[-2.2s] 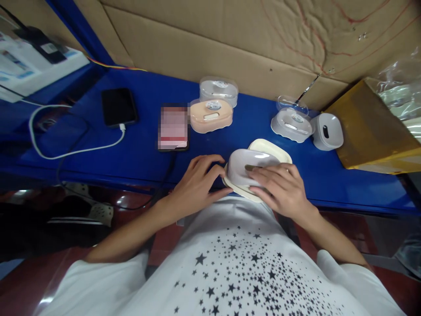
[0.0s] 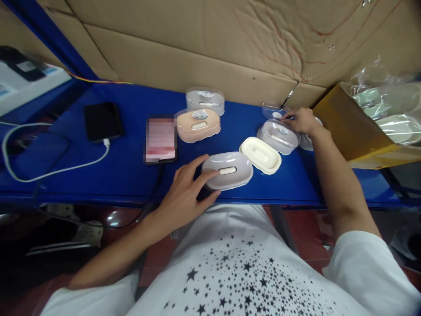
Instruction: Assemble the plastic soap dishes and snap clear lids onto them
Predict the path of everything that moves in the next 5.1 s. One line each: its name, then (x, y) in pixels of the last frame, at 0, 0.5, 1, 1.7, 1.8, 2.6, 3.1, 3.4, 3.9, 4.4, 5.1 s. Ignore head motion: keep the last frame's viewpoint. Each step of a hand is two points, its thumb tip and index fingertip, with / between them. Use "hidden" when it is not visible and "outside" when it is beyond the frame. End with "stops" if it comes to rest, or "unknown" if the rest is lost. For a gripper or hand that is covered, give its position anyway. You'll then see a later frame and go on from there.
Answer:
gray slotted soap tray: (228, 169) (227, 173) (227, 174) (236, 154) (233, 143) (230, 115) stops
clear lid with sticker: (277, 113) (240, 161) (228, 169) (237, 150) (234, 139) (232, 108) stops
gray slotted soap tray: (309, 136) (309, 136) (309, 136) (309, 136) (309, 136) (309, 136) (310, 132) (310, 134) (305, 140) (228, 182) (222, 152)
cream soap dish base: (261, 155) (261, 155) (261, 155) (261, 155) (261, 155) (250, 145) (247, 156) (247, 156) (240, 163) (240, 154) (245, 151)
left hand: (215, 190)/(217, 175) (218, 191)/(207, 154) (217, 191)/(214, 158) (214, 190)/(214, 159) (214, 189)/(215, 160) (216, 191)/(221, 171) (218, 196)/(225, 177) (218, 198)/(226, 180) (231, 179)/(234, 169) (227, 175)/(228, 172) (220, 173)/(222, 162)
right hand: (281, 122)/(282, 119) (251, 135)/(239, 138) (235, 191)/(216, 162) (241, 166)/(238, 155) (239, 155)/(241, 152) (262, 155)/(255, 158) (306, 137)/(308, 131) (300, 136)/(308, 133) (309, 157)/(310, 147) (271, 169)/(262, 148) (256, 166)/(248, 160)

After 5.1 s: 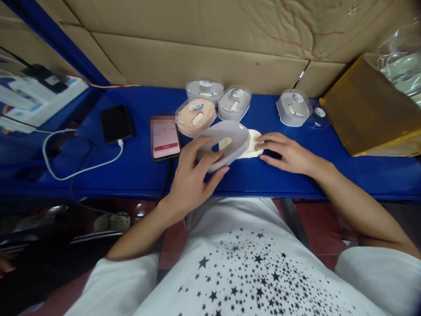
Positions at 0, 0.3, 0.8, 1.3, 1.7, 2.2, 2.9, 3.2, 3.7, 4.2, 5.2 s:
gray slotted soap tray: (224, 145) (235, 150) (237, 155) (229, 154) (238, 159) (236, 169) (237, 167) (239, 161) (256, 112) stops
cream soap dish base: (250, 143) (242, 169) (242, 170) (234, 168) (241, 174) hidden hidden hidden hidden hidden hidden
clear lid with sticker: (318, 114) (318, 114) (318, 114) (321, 118) (323, 120) (245, 169) (239, 163) (241, 157) (258, 105) stops
gray slotted soap tray: (293, 109) (293, 109) (293, 109) (293, 109) (293, 109) (293, 109) (293, 109) (293, 109) (293, 109) (293, 111) (289, 124)
left hand: (223, 166)/(225, 155) (228, 169)/(232, 159) (236, 178)/(237, 167) (232, 174)/(225, 164) (232, 178)/(231, 154) (235, 193)/(228, 139) (237, 189)/(231, 140) (235, 183)/(230, 139) (232, 182)/(238, 149) (215, 156)/(219, 137) (226, 171)/(229, 162)
right hand: (262, 158)/(254, 152) (261, 158)/(252, 142) (260, 163)/(246, 153) unknown

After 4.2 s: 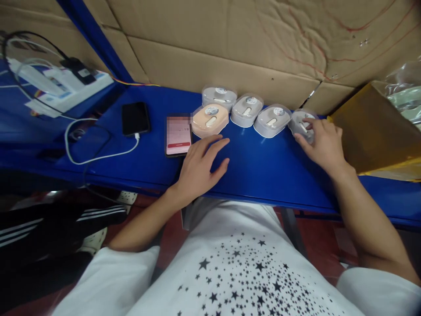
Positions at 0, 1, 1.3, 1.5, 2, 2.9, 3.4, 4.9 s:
gray slotted soap tray: (272, 122) (272, 122) (272, 122) (272, 122) (268, 122) (272, 132) (263, 139) (293, 111)
clear lid with sticker: (274, 116) (274, 116) (274, 116) (274, 116) (271, 116) (279, 123) (286, 121) hidden
gray slotted soap tray: (302, 126) (297, 137) (296, 136) (307, 127) (327, 134) stops
clear lid with sticker: (305, 119) (318, 117) stops
peach slotted soap tray: (210, 121) (210, 121) (210, 121) (210, 121) (210, 121) (210, 121) (210, 121) (228, 136)
clear lid with sticker: (211, 114) (211, 114) (211, 114) (211, 114) (211, 114) (211, 114) (211, 114) (219, 121)
left hand: (226, 160)/(232, 143) (233, 175)/(237, 167) (233, 175)/(236, 168) (233, 176)/(236, 168) (233, 176)/(236, 169) (233, 177)/(236, 169) (234, 177)/(236, 169) (225, 134)/(228, 118)
right hand: (294, 136)/(302, 122) (305, 136)/(298, 133) (293, 143)/(293, 134) (311, 132)/(309, 124) (266, 136)/(272, 113) (281, 134)/(282, 116) (262, 152)/(258, 137) (257, 156)/(248, 145)

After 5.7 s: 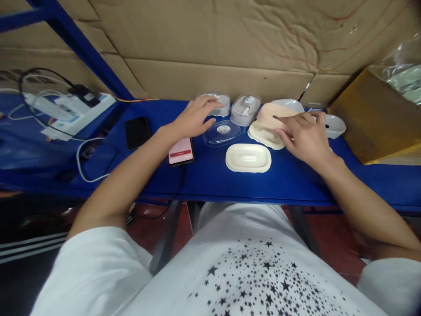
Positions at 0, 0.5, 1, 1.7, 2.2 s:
gray slotted soap tray: (245, 111) (245, 111) (245, 111) (246, 116) (254, 87)
peach slotted soap tray: (276, 118) (292, 110) stops
gray slotted soap tray: (216, 106) (216, 106) (216, 106) (209, 114) (215, 104)
clear lid with sticker: (214, 98) (210, 103) (206, 103) (191, 103) (191, 103)
left hand: (217, 121)/(224, 105) (214, 121)/(214, 106) (208, 114)/(209, 102) (215, 120)/(217, 118) (219, 110)/(223, 106)
right hand: (277, 131)/(277, 121) (247, 121)/(242, 96) (239, 113)/(241, 101) (239, 123)/(240, 119) (250, 89)/(249, 83)

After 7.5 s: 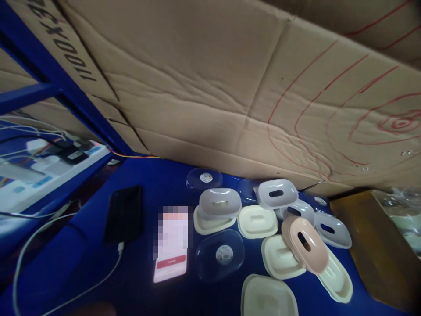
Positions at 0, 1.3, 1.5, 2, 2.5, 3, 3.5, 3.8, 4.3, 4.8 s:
peach slotted soap tray: (305, 243) (305, 243) (305, 243) (305, 243) (305, 243) (313, 240) (286, 251) (288, 252) (276, 253) (292, 267)
cream soap dish base: (268, 298) (249, 285) (246, 287) (253, 298) (258, 312) (251, 306) (252, 306) (251, 305) (242, 315) outside

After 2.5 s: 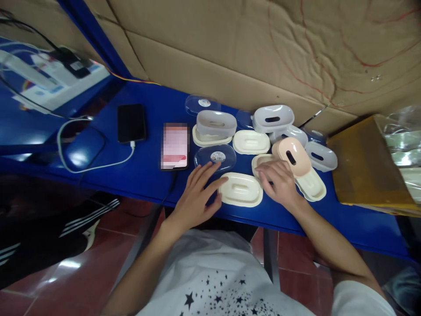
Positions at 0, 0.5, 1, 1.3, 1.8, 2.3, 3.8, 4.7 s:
peach slotted soap tray: (291, 156) (298, 154) (272, 164) (273, 166) (263, 167) (272, 163) (233, 188) (232, 180)
cream soap dish base: (240, 190) (236, 188) (236, 188) (236, 187) (226, 182) (236, 196) hidden hidden
clear lid with sticker: (215, 159) (215, 159) (215, 159) (215, 159) (215, 159) (215, 159) (235, 183) (235, 177)
left hand: (219, 192)/(228, 179) (228, 202)/(222, 198) (229, 201)/(220, 199) (228, 202)/(220, 200) (219, 190)/(222, 179) (233, 197)/(237, 192) (235, 203)/(245, 187) (230, 195)/(238, 175)
right hand: (261, 173)/(255, 173) (286, 157)/(296, 141) (269, 180)/(262, 169) (269, 179)/(265, 166) (262, 182)/(255, 170) (273, 182)/(275, 168) (239, 201)/(238, 180) (247, 195)/(245, 177)

